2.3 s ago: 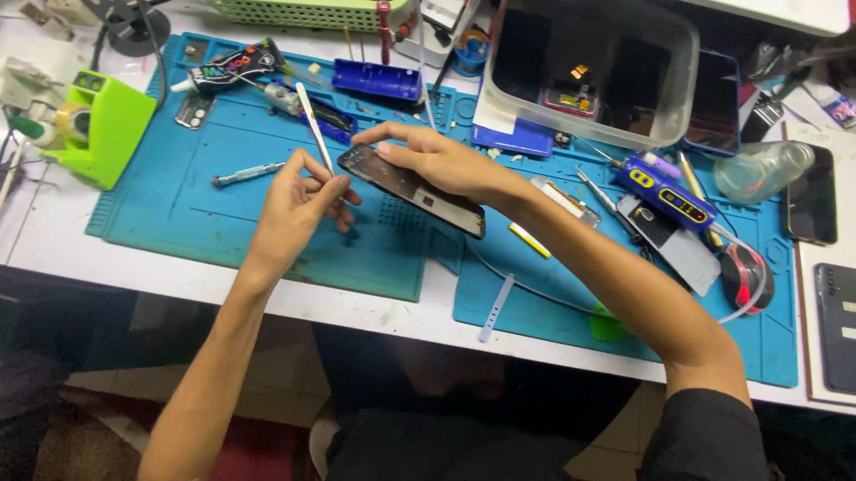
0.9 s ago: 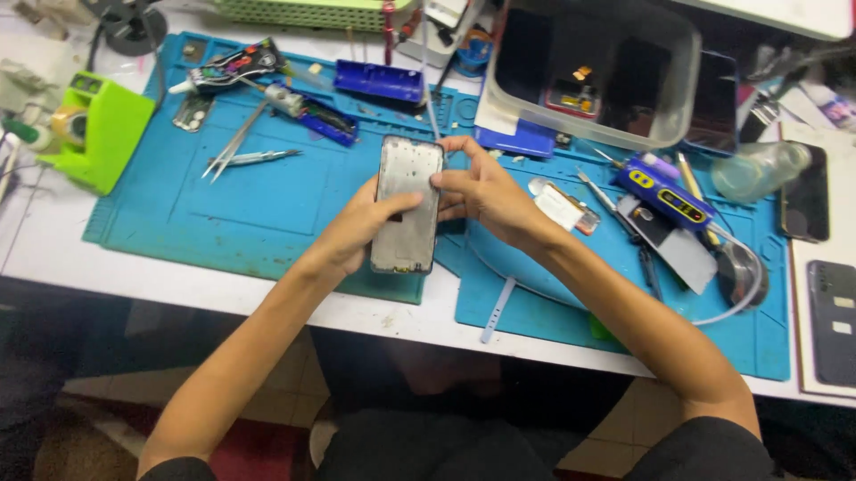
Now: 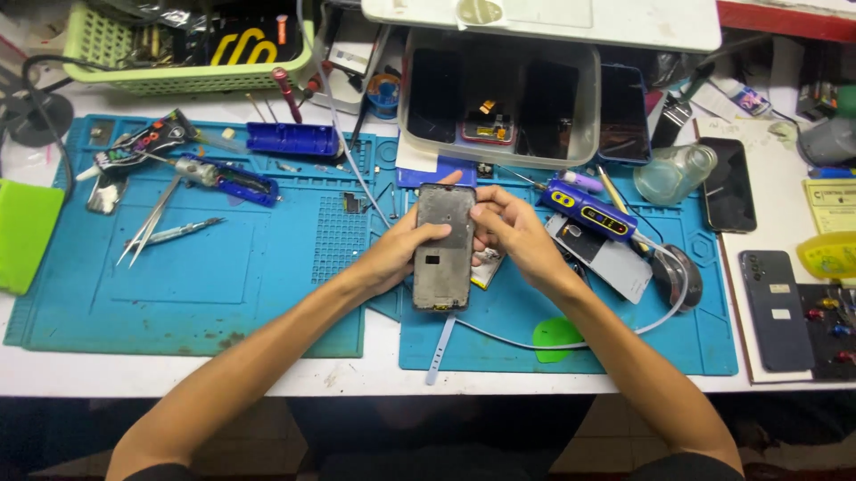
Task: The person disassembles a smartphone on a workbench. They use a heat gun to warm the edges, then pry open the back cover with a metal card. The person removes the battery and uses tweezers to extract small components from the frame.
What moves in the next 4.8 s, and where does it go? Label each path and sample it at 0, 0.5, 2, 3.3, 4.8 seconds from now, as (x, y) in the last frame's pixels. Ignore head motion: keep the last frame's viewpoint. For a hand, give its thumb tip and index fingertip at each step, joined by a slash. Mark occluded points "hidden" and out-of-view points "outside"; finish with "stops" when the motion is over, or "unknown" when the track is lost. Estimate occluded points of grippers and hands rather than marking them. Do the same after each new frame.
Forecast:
smartphone frame: (444, 247) (441, 257) (430, 260) stops
grey phone back cover: (601, 258) (601, 258) (601, 258) (587, 243) (489, 116)
left hand: (455, 228)/(458, 174) (464, 234)/(463, 200) (459, 227)/(455, 204) (446, 229)/(448, 216) (437, 235)/(439, 192)
right hand: (470, 209)/(461, 200) (465, 212)/(457, 213) (456, 229)/(447, 206) (603, 271)/(604, 253) (491, 115)/(477, 87)

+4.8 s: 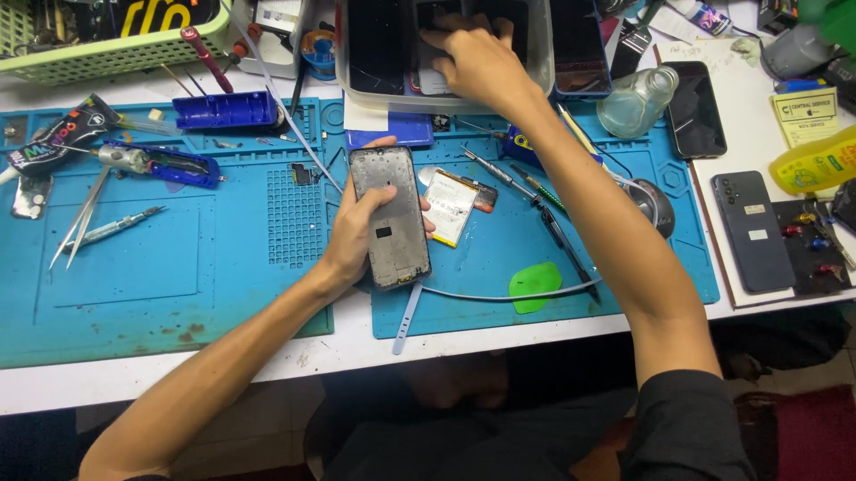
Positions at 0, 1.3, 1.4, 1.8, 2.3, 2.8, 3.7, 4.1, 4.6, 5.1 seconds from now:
smartphone frame: (389, 216) (441, 203) (418, 194) (346, 164) (327, 165) (342, 165) (321, 158) (330, 163) (341, 171) (342, 175)
grey phone back cover: (439, 60) (439, 34) (439, 34) (439, 34) (439, 34) (439, 34) (439, 34) (439, 34) hidden hidden
white and yellow phone battery: (449, 208) (449, 208) (449, 208) (442, 213) (452, 96) (440, 48) stops
green-handled precision knife: (538, 186) (568, 190) (568, 185) (469, 190) (473, 75) (476, 23) (612, 64) (627, 16) (604, 19) (436, 82)
white cable with strap: (488, 298) (488, 298) (488, 298) (488, 298) (488, 298) (488, 298) (546, 44) (524, 7) (541, 18) (513, 20)
left hand: (392, 187)/(391, 144) (452, 169)/(437, 144) (425, 158)/(411, 134) (345, 127)/(333, 104) (320, 138)/(286, 93) (339, 138)/(311, 98) (316, 135)/(281, 88) (323, 138)/(297, 100) (338, 147)/(313, 104) (336, 152)/(312, 107)
right hand: (441, 60)/(423, 30) (570, 205)/(573, 196) (561, 195)/(566, 194) (434, 251)/(465, 182) (458, 145)/(460, 58) (453, 64)/(468, 16) (603, 62)/(621, 56) outside (585, 25)/(589, 18) (440, 85)/(417, 52)

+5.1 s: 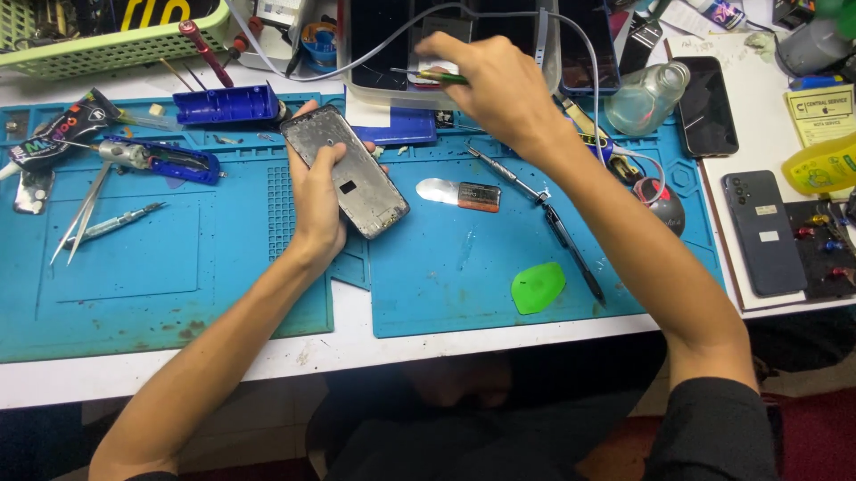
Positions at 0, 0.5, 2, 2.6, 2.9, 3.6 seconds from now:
smartphone frame: (345, 172) (353, 176) (423, 213) (416, 206) stops
green-handled precision knife: (441, 77) (392, 43) (527, 197) (502, 246) stops
white cable with strap: (522, 13) (502, 14) (546, 9) stops
left hand: (339, 149)/(315, 103) (349, 150)/(326, 105) (397, 213)/(426, 193) (386, 213)/(414, 194) (383, 214)/(413, 195) (387, 219)/(414, 202)
right hand: (446, 81)/(423, 47) (382, 8)/outside (486, 185)/(484, 176) (466, 223)/(466, 218) stops

